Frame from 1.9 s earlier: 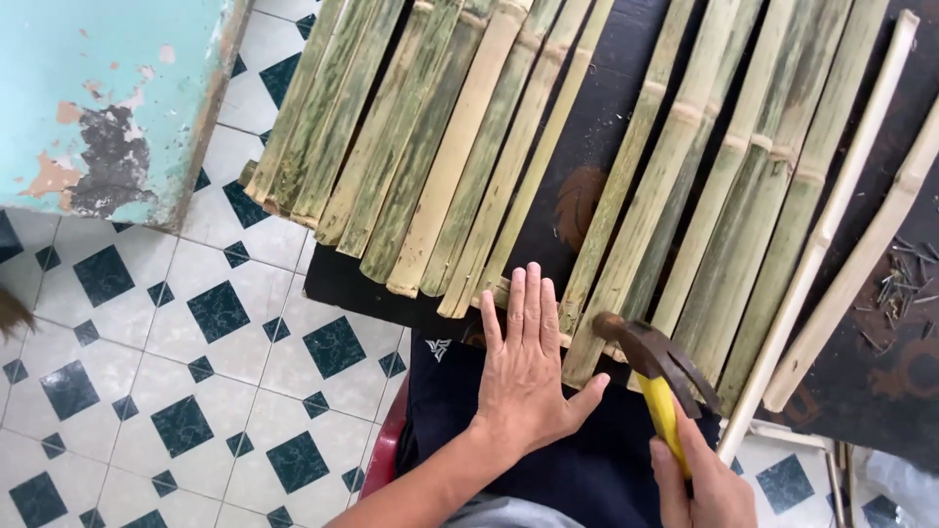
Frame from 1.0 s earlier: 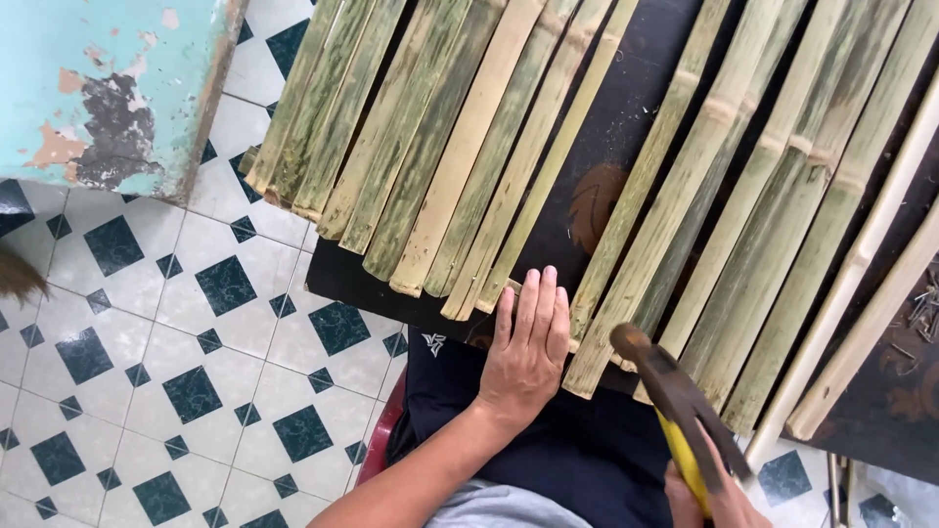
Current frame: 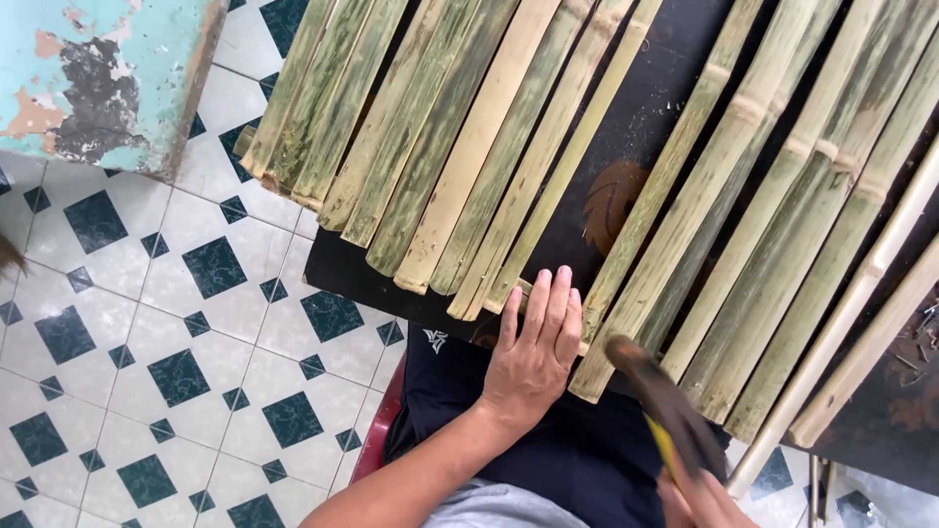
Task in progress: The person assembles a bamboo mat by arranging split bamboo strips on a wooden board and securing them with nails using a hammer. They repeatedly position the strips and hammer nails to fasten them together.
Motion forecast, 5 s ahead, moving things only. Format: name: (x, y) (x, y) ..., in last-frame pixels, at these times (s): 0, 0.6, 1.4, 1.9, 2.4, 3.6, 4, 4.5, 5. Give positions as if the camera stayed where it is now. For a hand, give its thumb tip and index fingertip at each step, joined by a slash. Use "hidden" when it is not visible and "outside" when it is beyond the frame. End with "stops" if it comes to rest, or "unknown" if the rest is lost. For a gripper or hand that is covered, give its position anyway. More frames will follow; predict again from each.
claw hammer with yellow and black handle: (668, 440) (670, 429) (667, 430) (671, 448) hidden outside outside outside outside
left hand: (578, 324)/(577, 291) (572, 321)/(576, 293) (569, 324)/(583, 295) (575, 327)/(586, 296) (546, 361)/(602, 305) (896, 151)/(859, 22) (880, 128)/(859, 7) (871, 131)/(854, 8) (870, 141)/(836, 29)
right hand: (669, 490)/(669, 460) (667, 485)/(677, 440) (678, 491)/(670, 445) (690, 495)/(681, 456) unknown

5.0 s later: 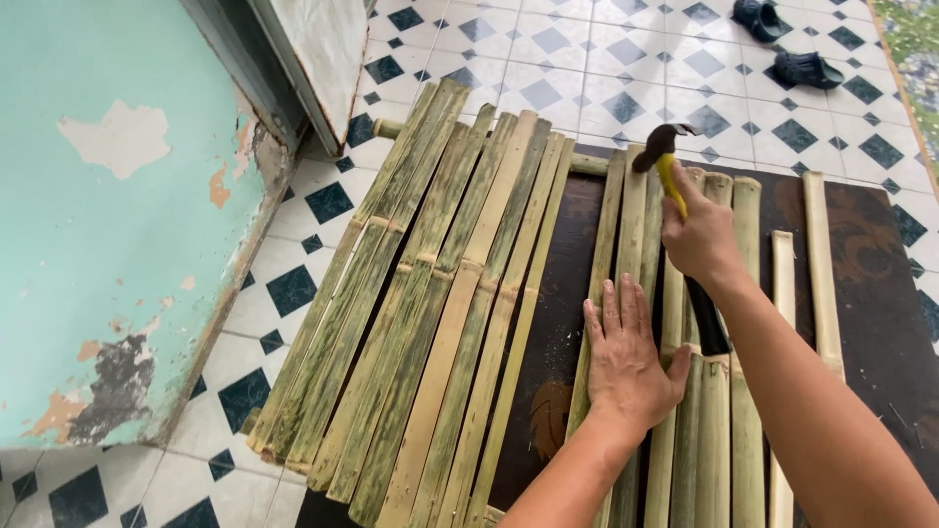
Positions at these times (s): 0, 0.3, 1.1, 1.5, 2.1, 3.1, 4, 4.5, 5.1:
right hand: (658, 204)/(663, 161) (670, 196)/(679, 152) (671, 200)/(677, 158) (671, 197)/(677, 153) (662, 200)/(669, 159) (668, 205)/(675, 162) (676, 194)/(685, 151) (666, 204)/(674, 164) (668, 199)/(680, 156)

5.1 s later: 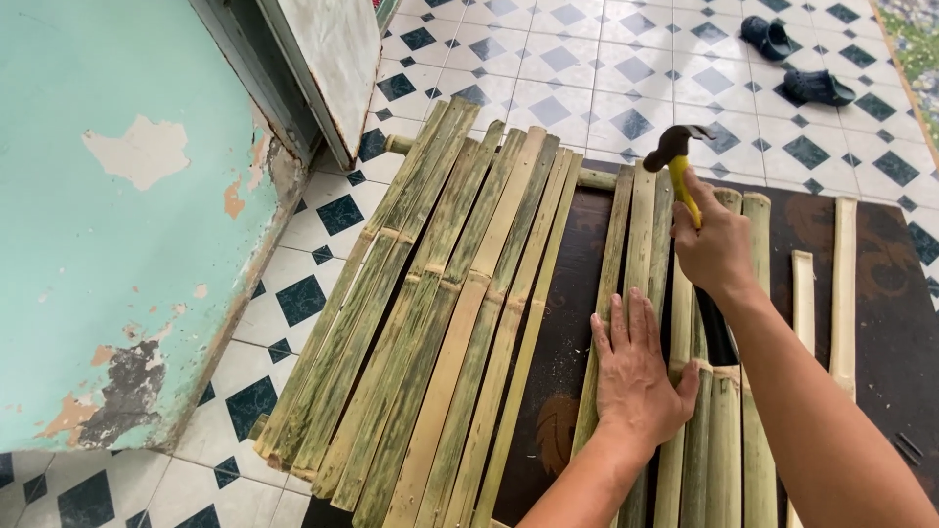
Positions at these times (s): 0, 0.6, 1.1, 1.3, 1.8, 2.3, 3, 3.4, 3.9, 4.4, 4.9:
claw hammer with yellow and black handle: (685, 191) (692, 199) (775, 371) outside outside outside outside outside outside outside outside
left hand: (697, 364)/(646, 300) (698, 367)/(647, 302) (694, 369)/(641, 307) (691, 376)/(642, 312) (687, 387)/(666, 326) (682, 389)/(668, 338) (673, 388)/(668, 339) stops
right hand: (675, 212)/(687, 171) (682, 221)/(689, 180) (778, 399)/(775, 373) outside outside outside outside outside outside unknown

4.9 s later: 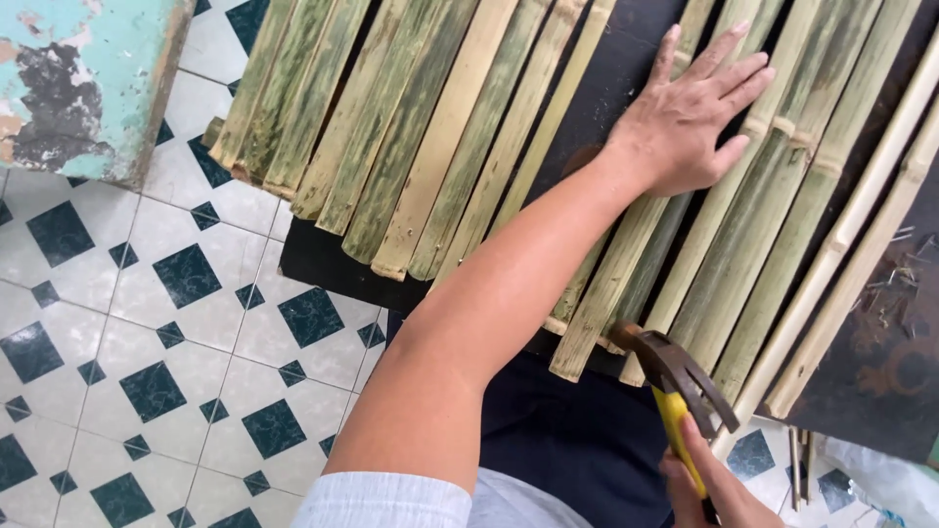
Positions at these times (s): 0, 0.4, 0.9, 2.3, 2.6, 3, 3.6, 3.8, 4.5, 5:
claw hammer with yellow and black handle: (676, 422) (710, 389) outside outside outside outside outside outside outside outside
left hand: (753, 133)/(776, 66) (762, 128)/(784, 58) (757, 125)/(784, 52) (744, 114)/(769, 40) (741, 118)/(766, 44) (745, 116)/(769, 43) stops
right hand: (672, 458)/(687, 415) (706, 437)/(728, 382) outside outside outside outside outside outside outside outside

